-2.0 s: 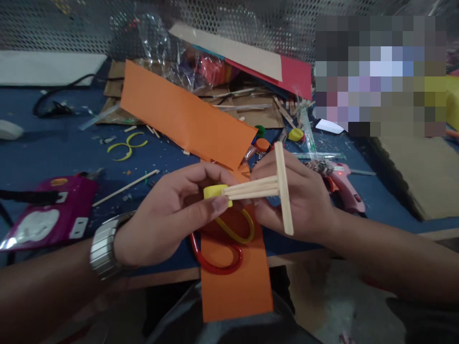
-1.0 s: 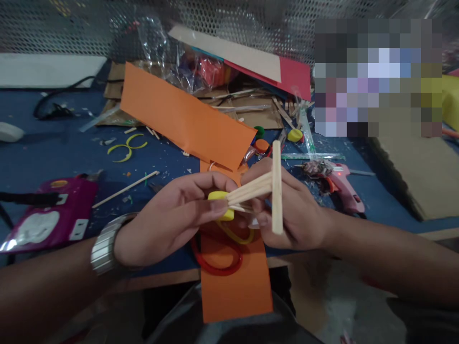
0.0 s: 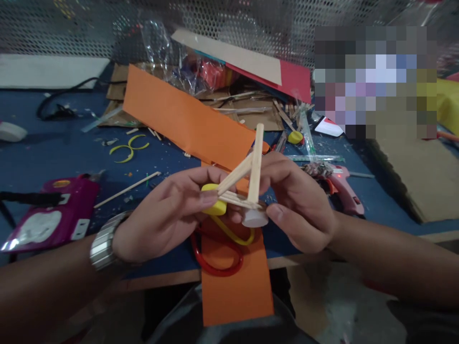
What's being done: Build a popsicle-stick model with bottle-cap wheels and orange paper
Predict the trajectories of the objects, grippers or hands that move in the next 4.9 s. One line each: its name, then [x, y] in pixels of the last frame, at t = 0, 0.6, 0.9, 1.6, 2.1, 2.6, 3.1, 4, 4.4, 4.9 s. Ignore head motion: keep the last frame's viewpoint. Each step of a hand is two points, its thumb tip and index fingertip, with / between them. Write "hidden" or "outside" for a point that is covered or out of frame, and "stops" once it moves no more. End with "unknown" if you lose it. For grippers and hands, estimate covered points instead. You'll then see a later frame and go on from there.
popsicle-stick scooter model with bottle-cap wheels: [237, 193] [234, 192] [225, 182] [229, 189] [226, 190] [227, 194] [226, 192] [227, 193] [231, 195] [233, 197]
left hand: [230, 194]/[239, 200] [234, 190]/[239, 196] [218, 180]/[228, 183] [228, 187]/[232, 190] [238, 206]/[227, 192] [243, 220]/[234, 201] [242, 222]/[233, 198] [246, 223]/[231, 202] [244, 225]/[236, 203] [250, 230]/[238, 206]
right hand: [266, 210]/[258, 201] [250, 205]/[250, 206] [257, 197]/[259, 203] [248, 208]/[244, 209] [243, 225]/[246, 211] [240, 223]/[246, 222] [248, 221]/[245, 214] [247, 216]/[246, 215] [247, 216]/[249, 224] [249, 215]/[257, 222]

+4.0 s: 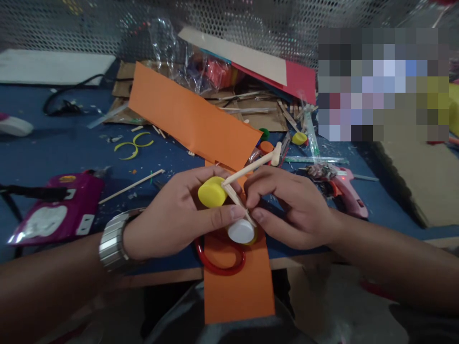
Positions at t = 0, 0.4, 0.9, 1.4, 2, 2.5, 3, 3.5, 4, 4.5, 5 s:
popsicle-stick scooter model with bottle-cap wheels: [232, 192] [235, 194] [238, 196] [237, 194] [228, 183] [232, 191] [232, 191] [233, 193] [235, 194] [228, 182] [227, 185]
left hand: [251, 222]/[236, 201] [249, 224]/[241, 202] [254, 230]/[243, 205] [251, 230]/[239, 202] [243, 207]/[235, 187] [245, 208]/[237, 190] [244, 210]/[238, 192] [251, 223]/[237, 205] [252, 223]/[240, 203] [241, 198]/[233, 185] [241, 206]/[233, 185]
right hand: [252, 216]/[251, 214] [252, 216]/[254, 223] [253, 214]/[261, 222] [253, 219]/[261, 223] [262, 221]/[265, 226] [254, 202]/[269, 199] [252, 199]/[256, 196] [250, 212]/[254, 217] [249, 218]/[259, 219] [255, 217]/[261, 218] [263, 201]/[259, 198]

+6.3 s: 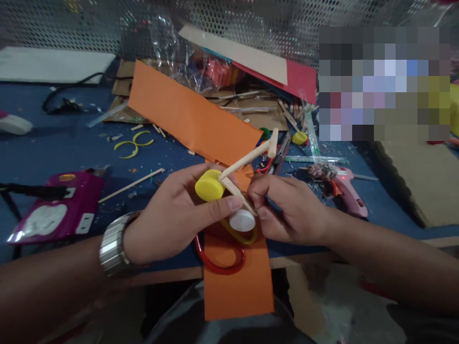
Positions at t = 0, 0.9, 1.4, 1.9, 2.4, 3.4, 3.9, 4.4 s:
popsicle-stick scooter model with bottle-cap wheels: [232, 188] [223, 190] [220, 202] [224, 209] [227, 200] [196, 153] [182, 145] [209, 164]
orange paper strip with a notched end: [191, 117] [191, 117] [191, 117] [191, 117] [191, 117] [178, 116] [215, 104] hidden
left hand: [247, 206]/[240, 189] [235, 198]/[225, 182] [236, 206]/[228, 185] [248, 213]/[236, 196] [249, 205]/[234, 195] [206, 152]/[196, 155] [184, 141]/[183, 151] [210, 155]/[213, 156]
right hand: [257, 210]/[260, 213] [252, 210]/[272, 203] [268, 181]/[266, 174] [251, 206]/[251, 203] [265, 186]/[263, 195] [243, 138]/[241, 127] [272, 100]/[276, 79] unknown

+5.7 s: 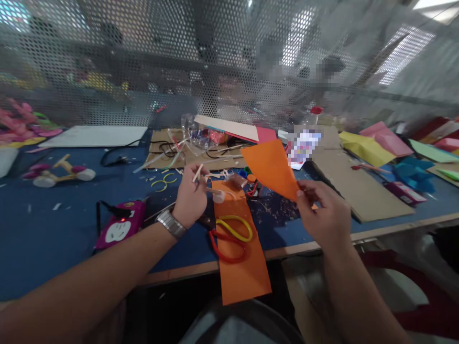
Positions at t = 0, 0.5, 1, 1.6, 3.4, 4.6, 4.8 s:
orange paper strip with a notched end: [273, 166] [315, 188] [321, 198] [332, 217] [265, 235] [260, 234] [259, 234]
scissors with red and yellow handles: [224, 232] [224, 232] [224, 232] [228, 227] hidden [170, 197] [170, 197]
left hand: [207, 179]/[208, 173] [210, 169]/[195, 153] [231, 184]/[231, 171] [230, 262]/[241, 242] unknown
right hand: [299, 193]/[293, 188] [330, 203]/[323, 198] unknown

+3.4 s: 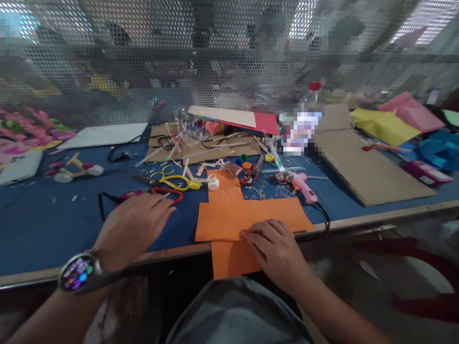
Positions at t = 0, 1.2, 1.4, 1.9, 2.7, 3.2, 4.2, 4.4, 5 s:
right hand: [250, 239]/[243, 237] [260, 234]/[252, 234] [261, 234]/[254, 236] [264, 236]/[259, 238] [264, 228]/[265, 232] [267, 228]/[266, 227] [226, 233]/[228, 237] [217, 233]/[222, 236] [216, 233]/[219, 237]

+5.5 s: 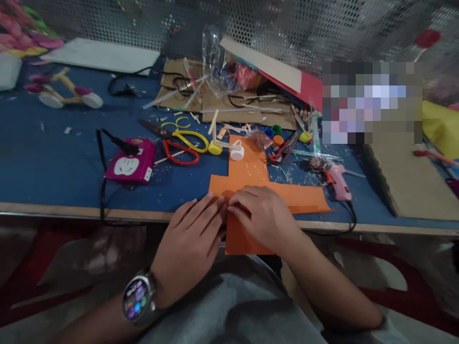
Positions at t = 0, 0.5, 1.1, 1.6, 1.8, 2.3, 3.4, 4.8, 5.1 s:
orange paper strip with a notched end: [268, 196] [268, 195] [267, 196] [267, 196] [267, 196] [269, 197] [269, 198] [271, 223] [268, 241]
left hand: [217, 229]/[228, 210] [217, 232]/[228, 208] [220, 232]/[227, 206] [259, 248]/[253, 210] [256, 244]/[254, 210] [245, 240]/[244, 208] [228, 237]/[229, 207] [194, 237]/[211, 222] [184, 242]/[199, 226]
right hand: [230, 205]/[232, 210] [230, 250]/[228, 216] [251, 239]/[248, 210] [256, 236]/[250, 209] [270, 229]/[264, 205] [310, 221]/[310, 200] [284, 233]/[284, 209] [334, 229]/[327, 224] [352, 224]/[347, 220]

